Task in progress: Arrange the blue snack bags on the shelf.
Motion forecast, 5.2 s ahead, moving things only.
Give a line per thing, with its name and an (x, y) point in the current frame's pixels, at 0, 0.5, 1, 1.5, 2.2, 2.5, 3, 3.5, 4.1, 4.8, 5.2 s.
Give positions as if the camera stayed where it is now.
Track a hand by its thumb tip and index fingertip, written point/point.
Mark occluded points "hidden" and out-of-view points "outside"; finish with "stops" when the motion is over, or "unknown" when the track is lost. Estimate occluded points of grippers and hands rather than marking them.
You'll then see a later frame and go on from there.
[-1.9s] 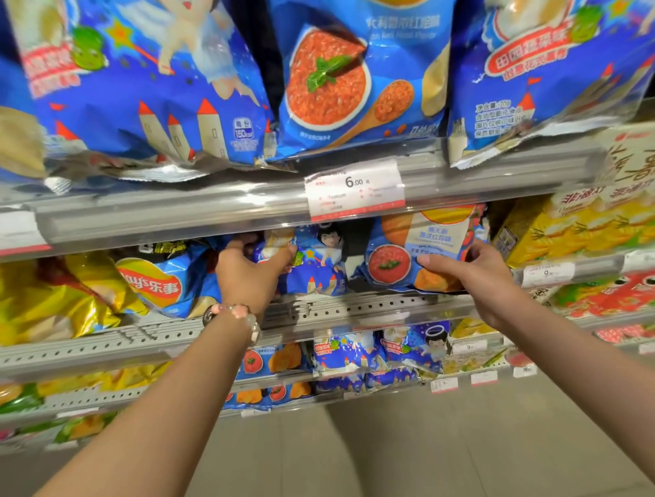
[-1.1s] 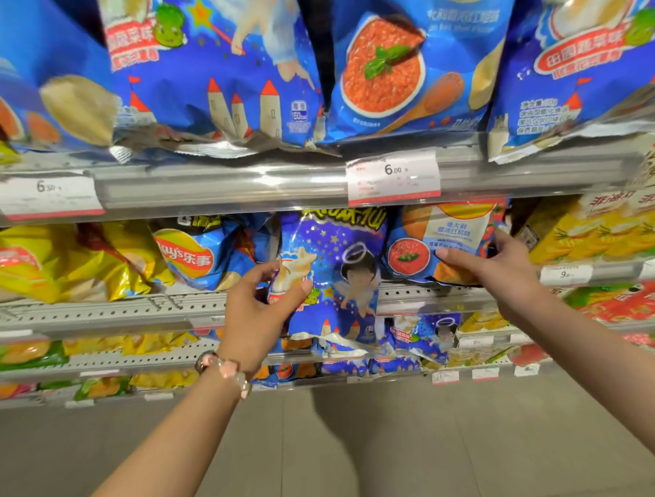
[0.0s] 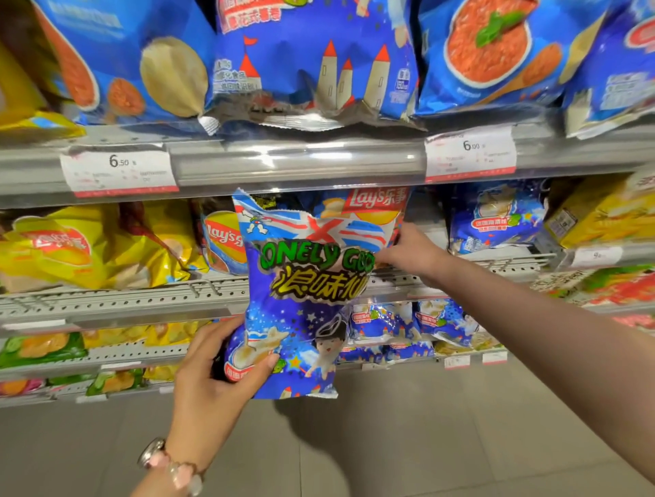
dark blue Lonely God snack bag: (302, 295) (380, 287) (499, 252) (459, 226) (433, 219) (427, 223) (424, 223) (428, 236) stops
light blue Lay's chip bag: (363, 217) (408, 207) (408, 207) (363, 225) (350, 228) (349, 230) (354, 227) (377, 226) stops
dark blue Lonely God snack bag: (312, 53) (312, 53) (312, 53) (312, 53) (312, 53) (312, 53) (312, 53) (312, 53) (328, 27) (302, 69) (303, 62)
light blue Lay's chip bag: (507, 51) (507, 51) (507, 51) (507, 51) (507, 51) (507, 51) (507, 51) (507, 51) (507, 51) (514, 5) outside
left hand: (273, 361)/(255, 317) (355, 338)/(327, 301) (412, 281)/(372, 232) (366, 276)/(353, 217) (334, 280)/(346, 221) (330, 285)/(347, 226) (371, 270)/(357, 223) (456, 270)/(419, 232) outside (390, 19)/outside outside
right hand: (360, 259)/(360, 237) (395, 319)/(403, 267) (494, 262)/(526, 231) (465, 199)/(495, 189) (440, 225)/(455, 198) (443, 239)/(449, 204) (446, 241)/(462, 208) (490, 220)/(479, 189) outside (526, 19)/outside outside

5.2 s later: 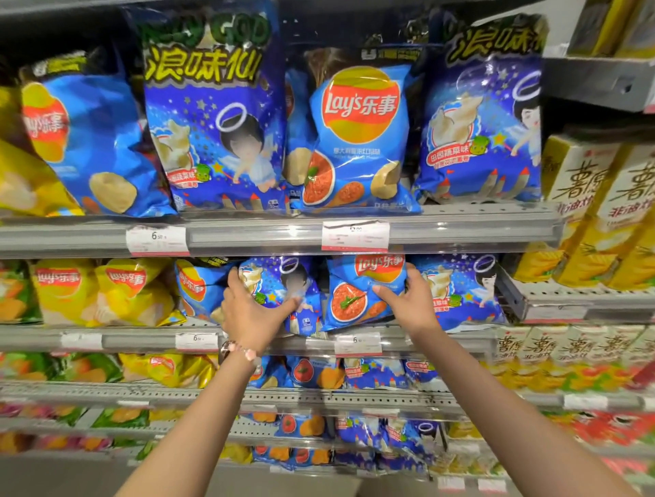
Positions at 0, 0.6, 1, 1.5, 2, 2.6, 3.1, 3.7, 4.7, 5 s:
dark blue Lonely God snack bag: (281, 294) (281, 305) (271, 314) (270, 322) (267, 340) (236, 347) (283, 340) (354, 327) (362, 289) (353, 292)
light blue Lay's chip bag: (364, 290) (376, 292) (371, 288) (361, 279) (343, 280) (281, 271) (270, 292) stops
dark blue Lonely God snack bag: (458, 290) (458, 290) (458, 290) (458, 290) (458, 290) (458, 290) (458, 290) (458, 290) (445, 293) (442, 292)
left hand: (301, 297)/(235, 269) (285, 311)/(254, 281) (267, 322)/(245, 300) (262, 347)/(241, 300) (245, 380)/(232, 311) (215, 401)/(189, 324) (270, 399)/(241, 329) (356, 384)/(321, 298) (370, 295)/(318, 249) (361, 303)/(311, 252)
right hand: (374, 285)/(385, 268) (386, 289)/(398, 271) (380, 288)/(393, 271) (369, 275)/(387, 257) (337, 282)/(354, 264) (305, 279)/(295, 288) (343, 296)/(340, 293) (355, 338)/(390, 290) (439, 322)/(475, 262) (434, 310)/(475, 260)

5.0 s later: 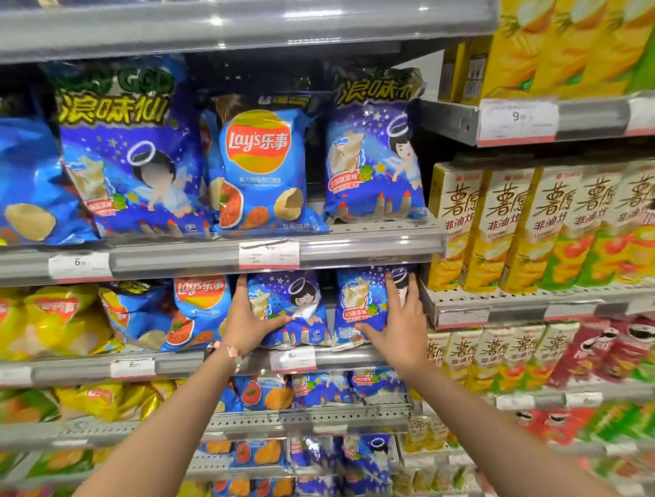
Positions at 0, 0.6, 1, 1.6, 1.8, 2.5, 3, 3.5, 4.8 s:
dark blue Lonely God snack bag: (370, 304) (370, 304) (365, 305) (334, 309) stops
dark blue Lonely God snack bag: (131, 152) (131, 152) (131, 152) (131, 152) (131, 152) (134, 153) (128, 150) (109, 165) outside
light blue Lay's chip bag: (261, 166) (261, 166) (261, 166) (261, 166) (261, 166) (254, 167) (257, 159) (247, 149) (153, 170)
left hand: (291, 318)/(244, 272) (295, 318)/(255, 276) (290, 325)/(273, 283) (237, 257)/(227, 238) (197, 213)/(150, 167) (197, 207)/(89, 137) (181, 190)/(79, 100) (141, 225)/(52, 123) (30, 293)/outside
right hand: (356, 320)/(391, 273) (352, 325)/(388, 273) (357, 320)/(378, 277) (315, 253)/(318, 230) (262, 207)/(288, 157) (244, 219)/(290, 134) (246, 208)/(296, 136) (233, 196)/(285, 129) (148, 223)/(142, 149)

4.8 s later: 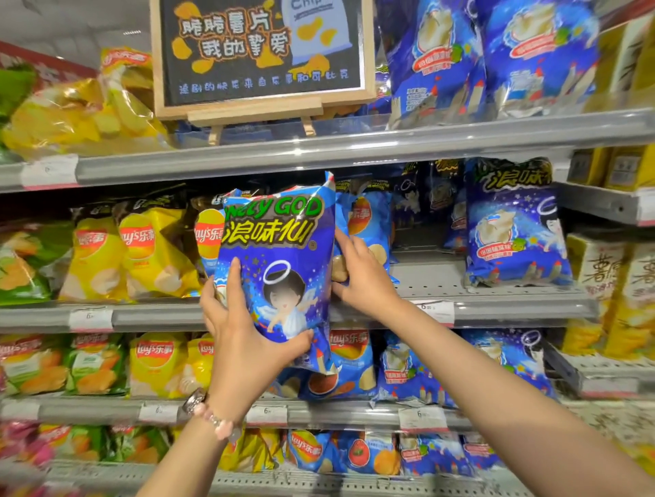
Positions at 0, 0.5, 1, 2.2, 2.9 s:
dark blue Lonely God snack bag: (278, 272) (307, 278) (377, 251) (412, 229) (416, 226)
light blue Lay's chip bag: (343, 241) (355, 257) (304, 238) (317, 238) (317, 240)
left hand: (311, 340)/(237, 256) (343, 341)/(264, 261) (414, 323)/(334, 246) (397, 287)/(364, 236) (399, 282)/(362, 238)
right hand: (325, 282)/(330, 224) (339, 275)/(336, 236) (374, 271)/(411, 230) (424, 226)/(442, 204) (419, 273)/(457, 211)

